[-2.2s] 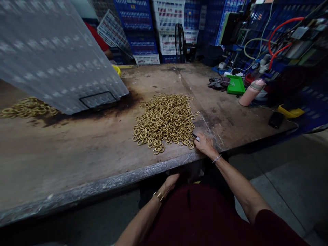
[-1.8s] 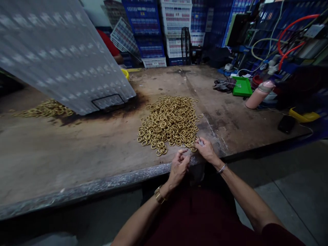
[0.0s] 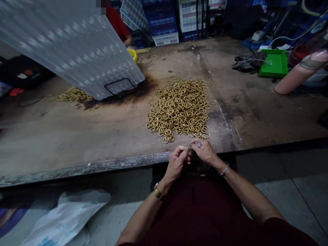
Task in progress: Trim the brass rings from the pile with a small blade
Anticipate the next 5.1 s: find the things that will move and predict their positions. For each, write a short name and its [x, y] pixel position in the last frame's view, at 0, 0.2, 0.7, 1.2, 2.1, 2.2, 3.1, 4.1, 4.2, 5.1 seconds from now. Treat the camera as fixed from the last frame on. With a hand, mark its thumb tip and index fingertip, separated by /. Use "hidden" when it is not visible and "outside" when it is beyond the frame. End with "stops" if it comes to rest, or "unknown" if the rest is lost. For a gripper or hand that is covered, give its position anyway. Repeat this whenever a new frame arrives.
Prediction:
small blade: [197, 144] [193, 149] [191, 151] [209, 134] [195, 144] [194, 143] [194, 147] [203, 146] [203, 146] [195, 144]
brass ring: hidden hidden hidden hidden [187, 147] [187, 148] [185, 148] [179, 155] hidden hidden
brass ring: hidden hidden hidden hidden hidden hidden hidden [201, 149] [201, 150] [187, 150]
left hand: [188, 150]/[188, 152] [188, 150]/[188, 152] [187, 150]/[186, 153] [187, 153]/[186, 156] [186, 147]/[187, 148] [186, 148]/[186, 149] [184, 148]/[185, 150] [180, 147]/[182, 150] [182, 147]/[182, 153] [187, 149]/[186, 153]
right hand: [191, 145]/[191, 148] [192, 151]/[190, 153] [194, 153]/[191, 154] [207, 136]/[206, 134] [189, 145]/[191, 146] [188, 144]/[190, 146] [193, 149]/[190, 149] [202, 149]/[202, 147] [203, 149]/[203, 146] [188, 145]/[191, 148]

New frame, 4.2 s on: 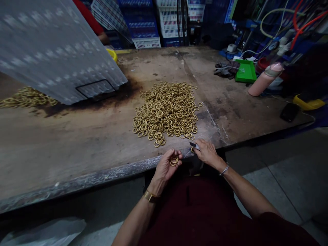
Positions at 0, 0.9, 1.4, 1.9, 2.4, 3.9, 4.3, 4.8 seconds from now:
small blade: [195, 146] [187, 144] [183, 151] [196, 135] [195, 134] [183, 149] [192, 138] [189, 132]
brass ring: [193, 150] [180, 150] [178, 151] [176, 153] hidden hidden hidden hidden
brass ring: hidden hidden hidden hidden [193, 137] [178, 150] [178, 150] hidden
right hand: [194, 148]/[194, 146] [181, 146]/[184, 149] [184, 153]/[182, 155] [194, 136]/[196, 133] [197, 137]/[195, 133] [183, 152]/[181, 154] [191, 140]/[190, 138] [188, 134]/[189, 132]

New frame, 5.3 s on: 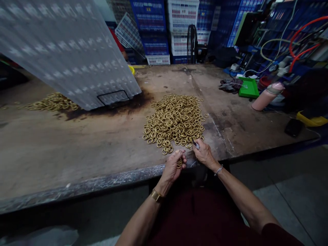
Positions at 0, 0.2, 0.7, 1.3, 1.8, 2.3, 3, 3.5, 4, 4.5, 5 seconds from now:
small blade: [196, 144] [193, 148] [192, 149] [189, 156] [188, 157] [188, 157] [197, 145] [197, 146] [195, 145] [192, 147] [191, 145]
brass ring: [194, 148] [187, 152] [186, 153] [185, 156] [185, 156] [185, 158] [181, 159] hidden hidden hidden hidden
brass ring: hidden hidden hidden hidden hidden hidden hidden [194, 152] [187, 152] [185, 152] [184, 152]
left hand: [183, 151]/[183, 152] [186, 151]/[185, 152] [186, 153]/[186, 158] [185, 154]/[185, 157] [184, 155]/[184, 159] [184, 156]/[183, 161] [179, 156]/[179, 161] [181, 154]/[180, 157] [185, 153]/[185, 152] [185, 151]/[183, 154] [184, 152]/[184, 155]
right hand: [194, 145]/[193, 144] [190, 149]/[189, 149] [186, 150]/[188, 154] [189, 158]/[187, 159] [191, 159]/[187, 158] [190, 160]/[187, 160] [196, 147]/[196, 143] [196, 148]/[194, 148] [188, 151]/[190, 149] [185, 150]/[189, 152] [185, 148]/[187, 151]

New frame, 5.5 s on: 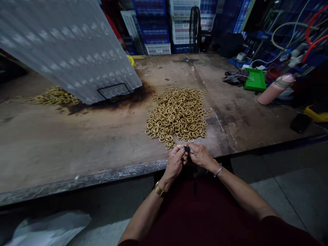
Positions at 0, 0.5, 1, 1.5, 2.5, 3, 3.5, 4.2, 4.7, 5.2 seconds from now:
small blade: [189, 150] [189, 148] [194, 145] [193, 138] [195, 143] [196, 143] [190, 150] [188, 137] [194, 137] [197, 137]
brass ring: hidden hidden hidden [190, 140] [187, 147] [186, 148] [186, 149] hidden hidden hidden
left hand: [185, 147]/[184, 150] [185, 147]/[183, 152] [187, 150]/[185, 154] [182, 149]/[182, 150] [187, 147]/[186, 150] [185, 147]/[184, 150] [184, 148]/[184, 151] [180, 150]/[180, 150] [178, 147]/[180, 148] [181, 143]/[181, 145]
right hand: [191, 152]/[188, 152] [192, 151]/[189, 150] [196, 148]/[192, 145] [193, 140]/[193, 138] [188, 143]/[190, 147] [190, 144]/[190, 146] [189, 151]/[187, 153] [188, 139]/[187, 136] [192, 138]/[191, 139] [190, 140]/[191, 139]

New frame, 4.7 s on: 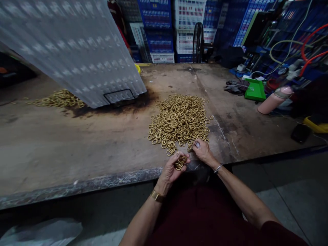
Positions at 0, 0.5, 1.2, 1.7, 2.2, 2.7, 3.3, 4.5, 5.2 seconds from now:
small blade: [196, 144] [199, 144] [197, 147] [196, 147] [197, 147] [190, 155] [195, 147] stops
brass ring: [190, 148] [192, 149] [188, 153] [188, 153] [189, 153] [186, 156] [186, 155] hidden hidden
brass ring: hidden hidden hidden hidden hidden hidden [191, 151] [186, 157] [187, 154]
left hand: [181, 154]/[182, 155] [184, 150]/[184, 151] [188, 151]/[188, 151] [189, 154]/[188, 153] [188, 154]/[185, 154] [187, 154]/[184, 153] [188, 156]/[185, 156] [185, 154]/[185, 154] [187, 155]/[186, 157]
right hand: [194, 145]/[193, 145] [192, 147]/[193, 146] [189, 148]/[191, 149] [189, 150]/[191, 152] [191, 149]/[191, 151] [190, 157]/[188, 158] [194, 151]/[191, 150] [187, 150]/[189, 154] [188, 152]/[190, 153]

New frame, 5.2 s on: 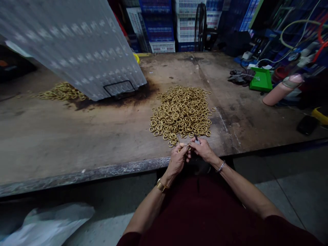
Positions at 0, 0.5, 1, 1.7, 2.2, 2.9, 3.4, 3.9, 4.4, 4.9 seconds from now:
small blade: [197, 139] [197, 142] [191, 150] [190, 138] [199, 137] [202, 149] [201, 148] [197, 155] [196, 141] [191, 140]
brass ring: hidden hidden hidden hidden [193, 139] [193, 158] [194, 155] [194, 154] [192, 155] [182, 156]
handful of brass rings: [180, 150] [182, 156] [182, 158] hidden hidden hidden hidden hidden hidden hidden
left hand: [188, 146]/[187, 148] [185, 146]/[183, 150] [186, 147]/[183, 151] [193, 167]/[192, 171] unknown
right hand: [190, 143]/[191, 144] [191, 145]/[189, 145] [191, 152]/[188, 154] [192, 139]/[191, 138] [194, 140]/[194, 141] [195, 155]/[197, 155] [194, 151]/[196, 153] [198, 158]/[195, 160] [197, 145]/[194, 140] [195, 140]/[192, 139]

